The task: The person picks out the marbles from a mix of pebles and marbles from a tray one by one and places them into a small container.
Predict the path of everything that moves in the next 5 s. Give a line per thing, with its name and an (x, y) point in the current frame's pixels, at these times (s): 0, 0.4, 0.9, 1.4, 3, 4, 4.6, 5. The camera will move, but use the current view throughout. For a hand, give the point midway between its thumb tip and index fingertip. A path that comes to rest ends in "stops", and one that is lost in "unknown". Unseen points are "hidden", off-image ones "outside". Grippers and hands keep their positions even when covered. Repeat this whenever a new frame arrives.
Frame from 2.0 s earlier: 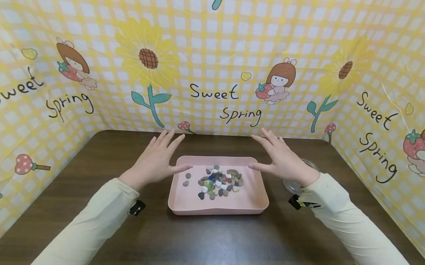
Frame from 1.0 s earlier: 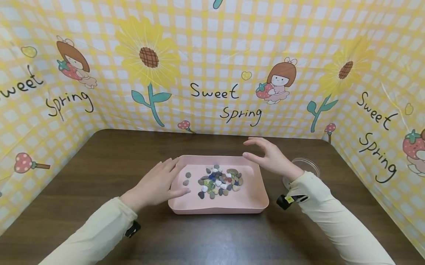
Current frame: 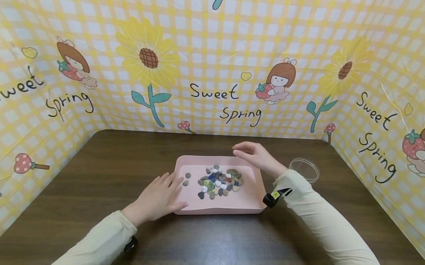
right hand: (226, 150) (222, 151) (219, 155) (217, 162) (218, 179) (218, 179) (217, 175) (217, 171)

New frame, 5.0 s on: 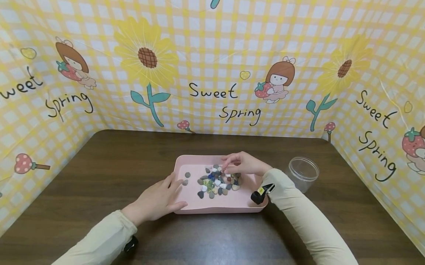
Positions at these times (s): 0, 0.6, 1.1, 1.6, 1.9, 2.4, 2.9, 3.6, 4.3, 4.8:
dark glass marble: (223, 171) (226, 166) (230, 163) (234, 164) (238, 163) (243, 165) (251, 164) (273, 158) (298, 154) (305, 157)
right hand: (217, 171) (220, 166) (223, 163) (227, 163) (230, 163) (235, 164) (244, 164) (266, 158) (289, 152) (296, 155)

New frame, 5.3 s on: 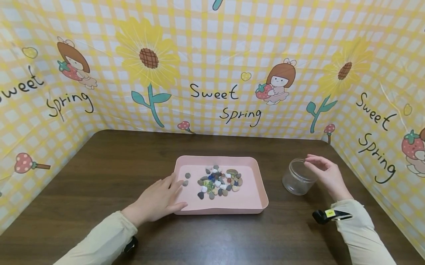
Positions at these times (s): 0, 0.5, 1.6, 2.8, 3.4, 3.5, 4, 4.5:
right hand: (296, 161) (294, 163) (295, 162) (257, 147) (236, 146) (234, 147) (226, 160) (227, 175)

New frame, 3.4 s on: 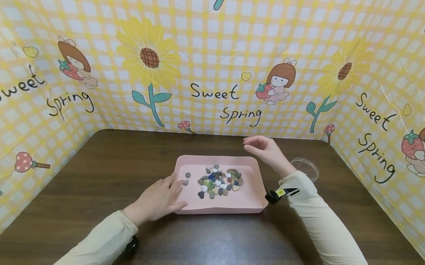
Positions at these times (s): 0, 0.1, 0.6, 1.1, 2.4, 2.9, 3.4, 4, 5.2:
blue glass marble: (236, 183) (236, 183) (236, 183) (236, 183) (236, 182) (233, 181) (232, 175) (234, 170) (245, 162)
right hand: (236, 146) (234, 147) (226, 160) (227, 174) (229, 183) (227, 180) (226, 175) (228, 170) (238, 162)

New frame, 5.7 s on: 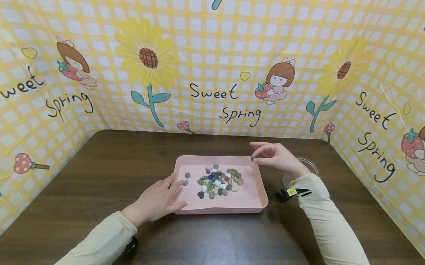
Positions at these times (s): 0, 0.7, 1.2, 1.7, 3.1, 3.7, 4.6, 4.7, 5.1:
blue glass marble: (252, 159) (270, 157) (285, 153) (299, 155) hidden hidden hidden hidden hidden
right hand: (245, 159) (263, 157) (278, 154) (290, 155) (293, 161) (294, 151) (246, 146) (242, 148) (232, 152)

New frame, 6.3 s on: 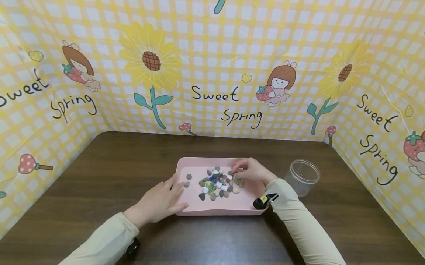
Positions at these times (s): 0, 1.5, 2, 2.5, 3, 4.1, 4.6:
yellow-green glass marble: (233, 177) (231, 172) (233, 166) (235, 162) (239, 159) (261, 156) (275, 156)
right hand: (226, 174) (224, 172) (226, 165) (228, 161) (231, 159) (254, 155) (267, 155)

